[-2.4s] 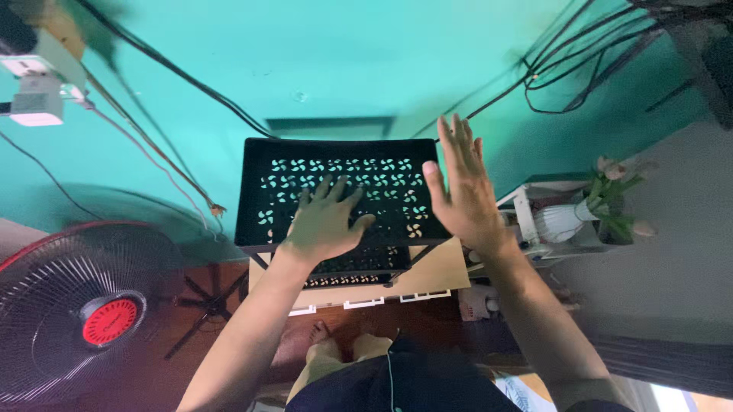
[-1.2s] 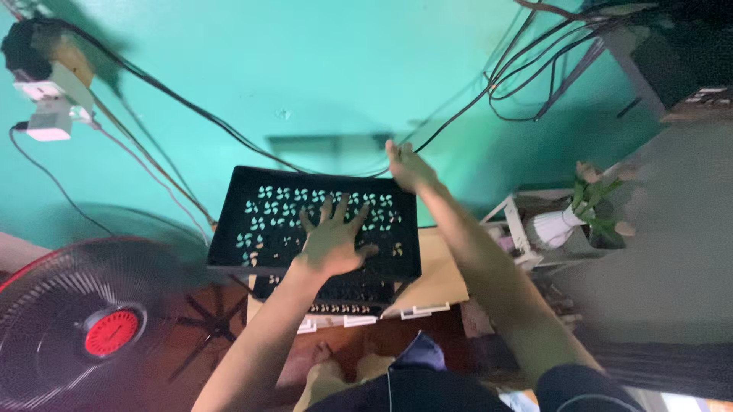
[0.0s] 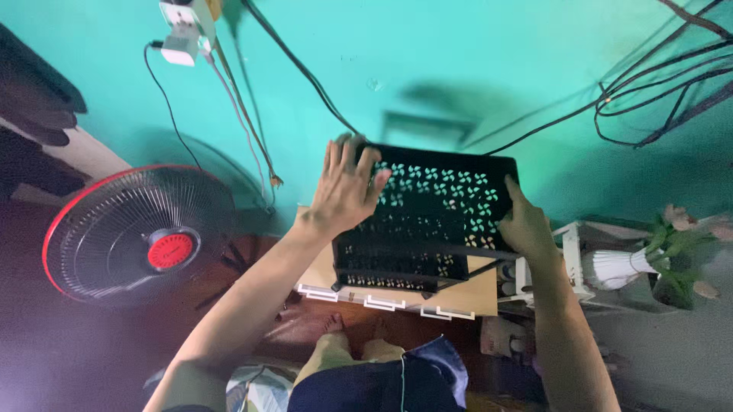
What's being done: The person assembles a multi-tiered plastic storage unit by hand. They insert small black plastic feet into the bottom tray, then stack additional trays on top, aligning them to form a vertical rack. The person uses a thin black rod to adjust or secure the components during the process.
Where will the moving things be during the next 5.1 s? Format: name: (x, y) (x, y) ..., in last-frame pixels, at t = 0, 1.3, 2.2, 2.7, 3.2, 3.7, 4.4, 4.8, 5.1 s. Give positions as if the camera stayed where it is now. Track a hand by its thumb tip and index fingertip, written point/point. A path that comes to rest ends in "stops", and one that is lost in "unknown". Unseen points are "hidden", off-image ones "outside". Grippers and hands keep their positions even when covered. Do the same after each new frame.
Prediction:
black tiered plastic storage rack: (421, 214) (439, 220) (444, 238) (446, 230) (416, 203) (406, 210) stops
long black power cable: (504, 148) (504, 148) (454, 157) (498, 149) (518, 151) (518, 151) (518, 151) (517, 159) (510, 157)
left hand: (386, 178)/(375, 162) (366, 171)/(364, 162) (356, 202)/(362, 196) (354, 193)/(362, 179) (327, 141)/(326, 125) (367, 170)/(350, 142) (375, 167)/(356, 140) (431, 229)/(428, 206) (434, 232)/(430, 209)
right hand: (509, 225)/(512, 178) (532, 218)/(547, 169) (296, 132)/(301, 115) (307, 144)/(314, 134) (370, 207)/(377, 182) (413, 185)/(416, 169) (465, 201)/(487, 177) (516, 141)/(514, 159) (494, 144)/(495, 157)

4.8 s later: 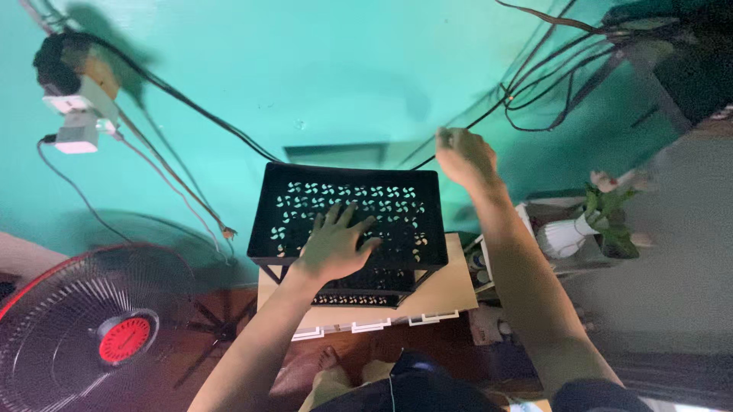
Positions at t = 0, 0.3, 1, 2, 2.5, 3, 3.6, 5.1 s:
black tiered plastic storage rack: (349, 229) (351, 228) (349, 224) (369, 223) stops
left hand: (377, 241)/(371, 217) (380, 243)/(373, 220) (271, 276)/(269, 258) (302, 272)/(290, 263) (336, 285)/(339, 290) (331, 286)/(337, 290) (333, 289)/(338, 293) (337, 288)/(342, 292)
right hand: (439, 133)/(443, 150) (421, 138)/(428, 149) (413, 282)/(415, 269) (429, 270)/(435, 271) (400, 273)/(393, 269) (404, 281)/(396, 277) (401, 284)/(394, 281) (397, 285)/(390, 283)

